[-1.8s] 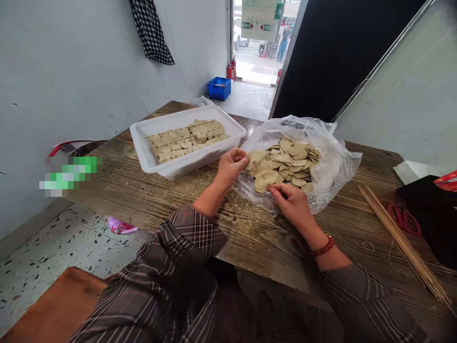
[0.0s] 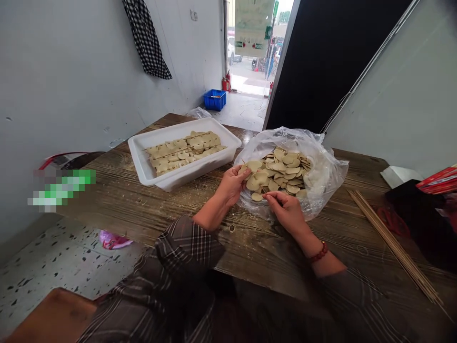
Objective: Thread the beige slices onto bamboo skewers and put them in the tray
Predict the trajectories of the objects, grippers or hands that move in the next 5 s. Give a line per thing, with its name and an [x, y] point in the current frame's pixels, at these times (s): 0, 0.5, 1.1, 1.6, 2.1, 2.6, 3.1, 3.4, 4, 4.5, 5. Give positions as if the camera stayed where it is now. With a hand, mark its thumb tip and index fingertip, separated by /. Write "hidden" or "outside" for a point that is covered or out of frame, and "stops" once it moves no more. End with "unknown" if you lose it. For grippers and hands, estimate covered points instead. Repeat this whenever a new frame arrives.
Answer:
bamboo skewer with beige slices: [258, 178] [263, 182] [285, 168] [284, 170] [271, 176] [257, 185] stops
beige slice: [253, 166] [258, 172] [284, 159] [284, 160] [268, 166] [252, 180] stops
beige slice: hidden hidden [251, 171] [250, 169] [243, 162] [235, 157] [237, 159] [240, 163] [238, 162] [239, 162] [242, 163]
left hand: [256, 169]/[254, 167] [265, 174]/[262, 173] [250, 168]/[250, 166] [257, 182]/[260, 185] [239, 162]/[237, 161] [234, 159]/[230, 156] [238, 160]/[233, 160] [244, 163]/[240, 164] [237, 158]/[235, 160] [238, 160]/[235, 162] [241, 162]/[238, 164]
right hand: [267, 196]/[263, 199] [270, 194]/[267, 199] [289, 182]/[283, 184] [286, 184]/[281, 186] [278, 189]/[274, 192] [266, 201]/[263, 205] stops

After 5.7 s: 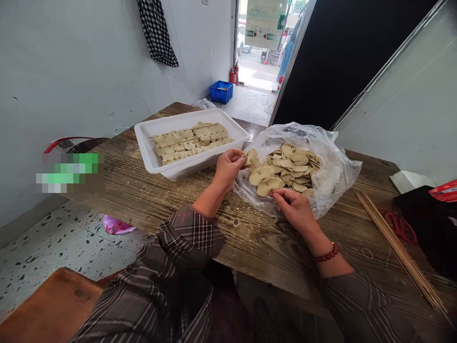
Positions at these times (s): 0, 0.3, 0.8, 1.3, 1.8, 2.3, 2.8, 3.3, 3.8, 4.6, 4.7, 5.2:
bamboo skewer with beige slices: [266, 179] [266, 179] [261, 176] [263, 174] [265, 171] [265, 169] [261, 173] [264, 173] [267, 175] [292, 160] stops
beige slice: [261, 173] [262, 173] [257, 170] [258, 169] [263, 165] [262, 164] [259, 169] [262, 168] [266, 172] [292, 156] stops
beige slice: [251, 157] [256, 159] [249, 156] [252, 158] [256, 155] [256, 152] [253, 157] [255, 157] [259, 160] [291, 146] stops
left hand: [250, 157]/[244, 158] [254, 160]/[250, 159] [250, 154]/[253, 156] [256, 157]/[255, 160] [263, 165]/[264, 164] [257, 158]/[260, 158] [258, 159]/[262, 157] [262, 162]/[263, 158] [267, 164]/[269, 160] [252, 168]/[255, 166] [255, 172]/[257, 168] [265, 191]/[262, 188]
right hand: [273, 194]/[269, 198] [274, 193]/[269, 197] [270, 196]/[267, 198] [272, 194]/[268, 197] [276, 191]/[271, 193] [276, 191]/[271, 194] [267, 198]/[264, 201] [272, 192]/[265, 200] [273, 192]/[266, 199] [296, 179]/[289, 183] stops

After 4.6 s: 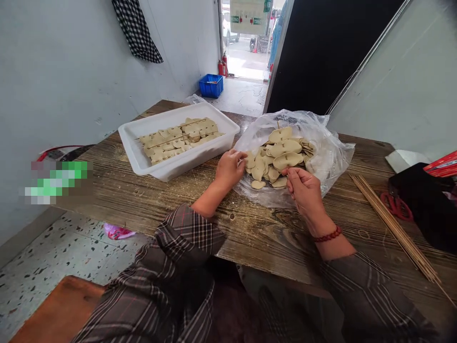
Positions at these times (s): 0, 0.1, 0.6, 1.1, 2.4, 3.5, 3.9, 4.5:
bamboo skewer with beige slices: [283, 150] [284, 150] [284, 150] [283, 149] [258, 174] stops
beige slice: [281, 135] [281, 135] [280, 134] [280, 134] [248, 162] stops
small beige slice: [258, 184] [258, 184] [259, 182] [258, 176] [233, 147] [234, 150] [233, 148] [238, 151]
left hand: [245, 162]/[247, 159] [248, 165]/[250, 161] [259, 183]/[256, 180] [260, 177]/[256, 176] [235, 149]/[231, 146] [239, 149]/[235, 149] [233, 148]/[231, 148] [236, 150]/[234, 149]
right hand: [288, 168]/[282, 173] [289, 168]/[282, 173] [288, 168]/[280, 174] [288, 168]/[280, 174] [270, 189]/[268, 200] stops

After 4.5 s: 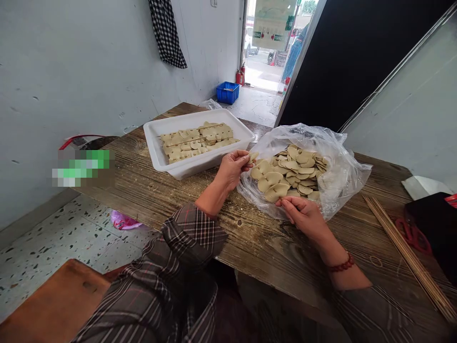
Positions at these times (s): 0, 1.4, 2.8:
left hand: [251, 157]/[249, 156] [261, 159]/[259, 160] [256, 158]/[263, 159]

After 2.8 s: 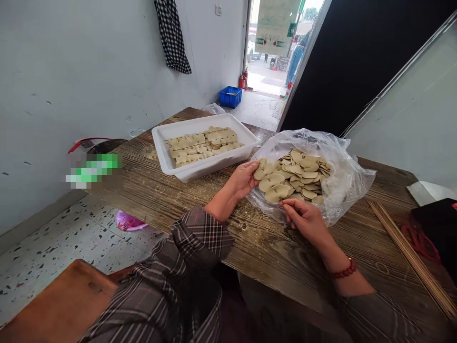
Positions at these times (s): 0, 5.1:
bamboo skewer with beige slices: [271, 181] [194, 141]
left hand: [261, 162]/[267, 163] [276, 171]/[275, 172]
right hand: [283, 207]/[278, 207] [423, 227]/[410, 221]

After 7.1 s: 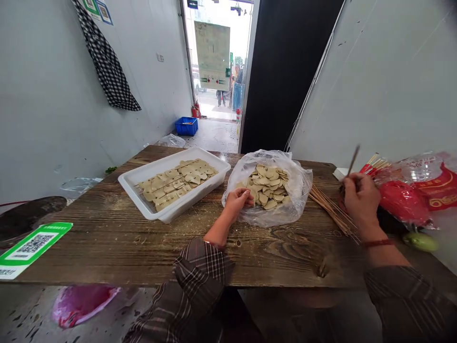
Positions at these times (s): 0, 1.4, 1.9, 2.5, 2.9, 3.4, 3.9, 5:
bamboo skewer: hidden [279, 192] [273, 190] [268, 196] [267, 194] [266, 196] [262, 205] [262, 205]
beige slice: [242, 190] [243, 189] [253, 192] [254, 194] [252, 196] stops
long beige slice: hidden hidden hidden hidden [242, 194] [245, 186] [247, 185] [249, 186]
left hand: [253, 190]/[251, 192] [252, 190]/[250, 192] [246, 187]/[246, 187] [246, 200]/[246, 189] [240, 191]/[242, 187] [245, 186]/[241, 185] [244, 183]/[242, 184] [248, 186]/[243, 186]

